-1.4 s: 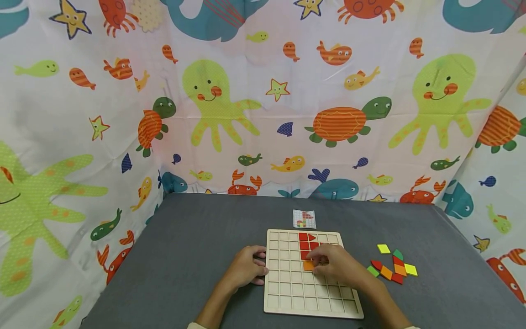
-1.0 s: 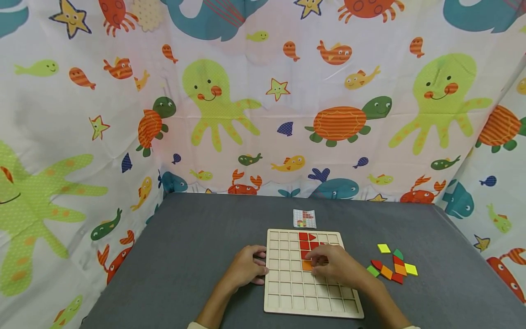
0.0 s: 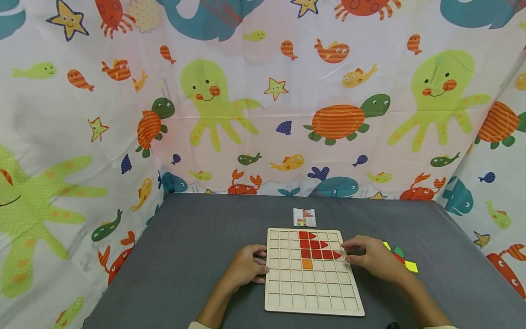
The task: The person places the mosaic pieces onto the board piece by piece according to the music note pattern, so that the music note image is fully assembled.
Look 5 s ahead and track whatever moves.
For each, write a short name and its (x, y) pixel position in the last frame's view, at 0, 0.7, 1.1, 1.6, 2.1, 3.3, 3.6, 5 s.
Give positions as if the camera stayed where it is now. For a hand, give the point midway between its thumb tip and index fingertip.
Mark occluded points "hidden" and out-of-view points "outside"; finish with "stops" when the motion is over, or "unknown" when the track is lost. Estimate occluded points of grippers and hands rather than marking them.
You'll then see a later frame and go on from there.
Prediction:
light green square tile: (372, 268) (372, 268) (374, 272) (376, 273) (367, 272) (319, 272) (314, 272) (308, 274)
right hand: (342, 253) (364, 265) (371, 270) (373, 271) (364, 273) (316, 271) (311, 271) (309, 272)

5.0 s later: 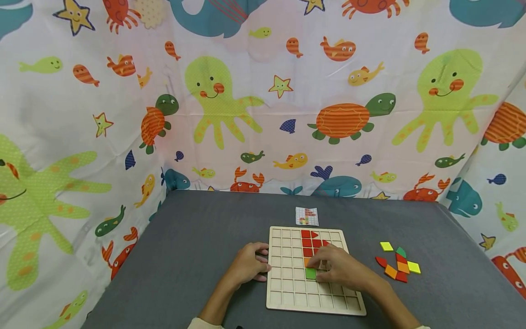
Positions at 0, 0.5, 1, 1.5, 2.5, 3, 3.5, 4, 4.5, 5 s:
orange square tile: (391, 271) (391, 271) (391, 271) (391, 271) (391, 270) (391, 271) (391, 270) (384, 269) (364, 270) (343, 276)
right hand: (311, 271) (314, 269) (332, 269) (355, 267) (386, 265) (390, 268) (390, 269) (382, 267) (362, 270) (342, 275)

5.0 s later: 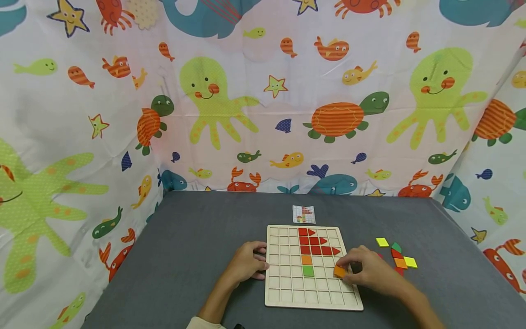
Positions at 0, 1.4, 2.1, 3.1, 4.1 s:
orange square tile: (340, 272) (311, 282) stops
right hand: (339, 272) (309, 281) (310, 280) (341, 264) (373, 257)

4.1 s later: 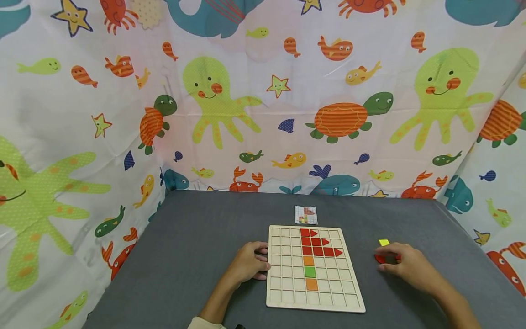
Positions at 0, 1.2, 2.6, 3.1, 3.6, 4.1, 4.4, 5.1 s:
red quarter-circle tile: (380, 260) (371, 263) (325, 282) (316, 289) (313, 296) stops
right hand: (376, 258) (369, 262) (324, 280) (315, 287) (313, 291) (310, 292) (308, 294) (311, 297)

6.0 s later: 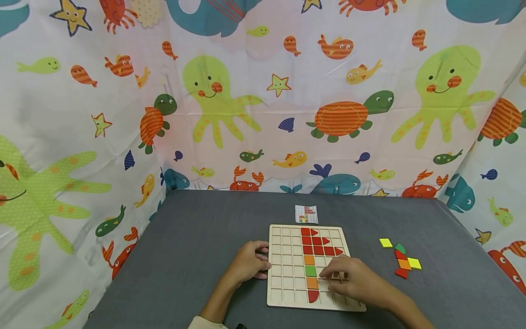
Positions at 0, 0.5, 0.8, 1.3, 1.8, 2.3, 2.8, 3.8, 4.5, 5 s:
yellow square tile: (386, 242) (386, 242) (386, 242) (386, 242) (386, 242) (385, 245) (386, 246) (354, 255) (326, 268) (312, 278)
right hand: (323, 280) (344, 268) (355, 261) (370, 252) (381, 245) (385, 245) (385, 247) (352, 255) (324, 268) (311, 277)

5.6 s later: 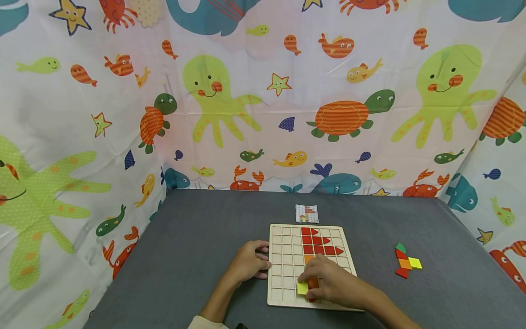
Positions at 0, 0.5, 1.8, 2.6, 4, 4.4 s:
right hand: (301, 288) (301, 294) (316, 282) (360, 264) (410, 259) (413, 262)

